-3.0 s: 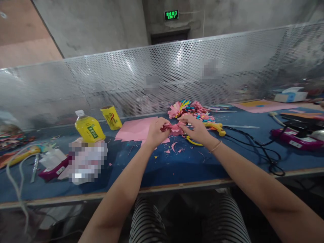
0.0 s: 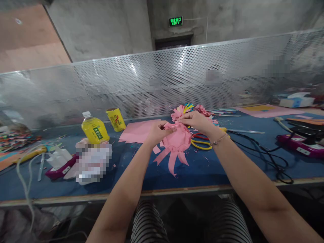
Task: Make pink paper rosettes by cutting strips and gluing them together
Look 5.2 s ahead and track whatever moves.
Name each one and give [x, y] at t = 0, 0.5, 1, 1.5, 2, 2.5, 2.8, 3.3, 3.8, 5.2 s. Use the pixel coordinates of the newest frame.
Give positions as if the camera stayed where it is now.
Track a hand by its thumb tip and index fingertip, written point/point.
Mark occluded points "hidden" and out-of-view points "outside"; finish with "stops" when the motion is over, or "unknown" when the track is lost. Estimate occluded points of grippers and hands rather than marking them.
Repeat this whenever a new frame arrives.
pink paper rosette with tails: [177, 139] [177, 136] [178, 136] [177, 136] [172, 124] [171, 124] [172, 125] [172, 125] [172, 125] [174, 123]
left hand: [177, 130]/[165, 132] [175, 127]/[165, 131] [176, 128]/[165, 131] [175, 127]/[166, 131] [168, 124]/[171, 126] [168, 127]/[170, 128] [170, 128]/[171, 130] [170, 127]/[171, 130] [171, 128]/[172, 129] [166, 126]/[166, 127]
right hand: [179, 123]/[178, 124] [182, 117]/[181, 123] [179, 120]/[181, 123] [180, 118]/[182, 124] [181, 126]/[177, 122] [180, 128]/[174, 128] [179, 127]/[174, 129] [179, 127]/[174, 128] [179, 127]/[173, 128] [177, 129]/[177, 115]

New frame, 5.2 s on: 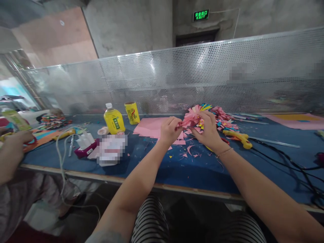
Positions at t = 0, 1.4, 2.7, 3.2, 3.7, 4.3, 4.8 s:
pink paper rosette with tails: [190, 122] [182, 132] [191, 137] stops
left hand: [181, 124]/[181, 124] [182, 128]/[181, 125] [186, 129]/[189, 125] [187, 129]/[190, 126] [184, 128]/[187, 123] [184, 128]/[187, 125] [185, 130]/[189, 126]
right hand: [192, 128]/[195, 113] [188, 127]/[189, 128] [193, 123]/[195, 125] [194, 123]/[198, 126] [194, 122]/[196, 124] [195, 126]/[193, 124] [195, 126]/[191, 124]

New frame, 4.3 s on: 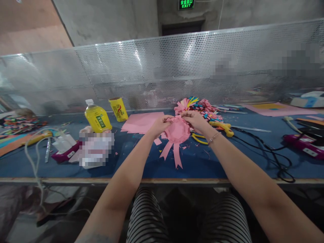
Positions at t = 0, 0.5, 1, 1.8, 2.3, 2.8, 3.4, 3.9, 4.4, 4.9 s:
pink paper rosette with tails: [177, 130] [178, 131] [178, 131] [177, 133] [177, 132] [177, 132] [170, 120] [167, 126] [162, 123] [165, 134]
left hand: [173, 122]/[175, 118] [173, 124]/[177, 119] [174, 123]/[176, 119] [174, 125]/[177, 121] [175, 124]/[178, 120] [175, 123]/[178, 119] [165, 117]/[163, 116] [166, 120]/[164, 119] [160, 119]/[157, 119] [165, 130]/[162, 131]
right hand: [183, 119]/[180, 117] [182, 120]/[179, 118] [183, 118]/[180, 118] [183, 122]/[180, 121] [183, 120]/[181, 120] [183, 120]/[181, 119] [182, 115]/[177, 122] [174, 133]/[174, 131] [186, 124]/[184, 123] [196, 132]/[194, 130]

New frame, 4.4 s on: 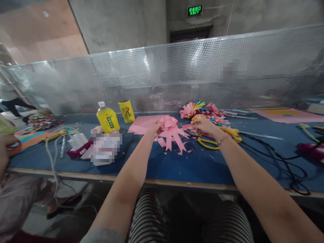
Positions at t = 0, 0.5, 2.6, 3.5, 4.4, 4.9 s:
pink paper rosette with tails: [169, 126] [171, 137] [176, 145] stops
notched pink paper sheet: [148, 125] [148, 125] [148, 125] [160, 125] [160, 126] [165, 117]
yellow-handled scissors: [204, 140] [204, 140] [195, 137] hidden [194, 137] [194, 137]
left hand: [166, 122]/[164, 122] [171, 133]/[168, 133] [169, 136]/[164, 131] [171, 136]/[167, 132] [163, 130]/[162, 129] [156, 114]/[156, 114]
right hand: [192, 127]/[190, 126] [202, 136]/[200, 134] [191, 135]/[195, 130] unknown

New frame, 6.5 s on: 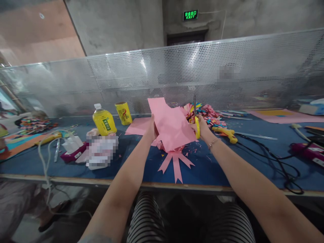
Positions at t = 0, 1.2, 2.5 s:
notched pink paper sheet: [171, 125] [161, 110] [152, 100]
yellow-handled scissors: [196, 122] [193, 124] [188, 127]
left hand: [157, 115]/[166, 117] [159, 121]/[160, 121] [158, 117]/[160, 119]
right hand: [189, 120]/[192, 117] [186, 123]/[191, 122] [181, 127]/[186, 127]

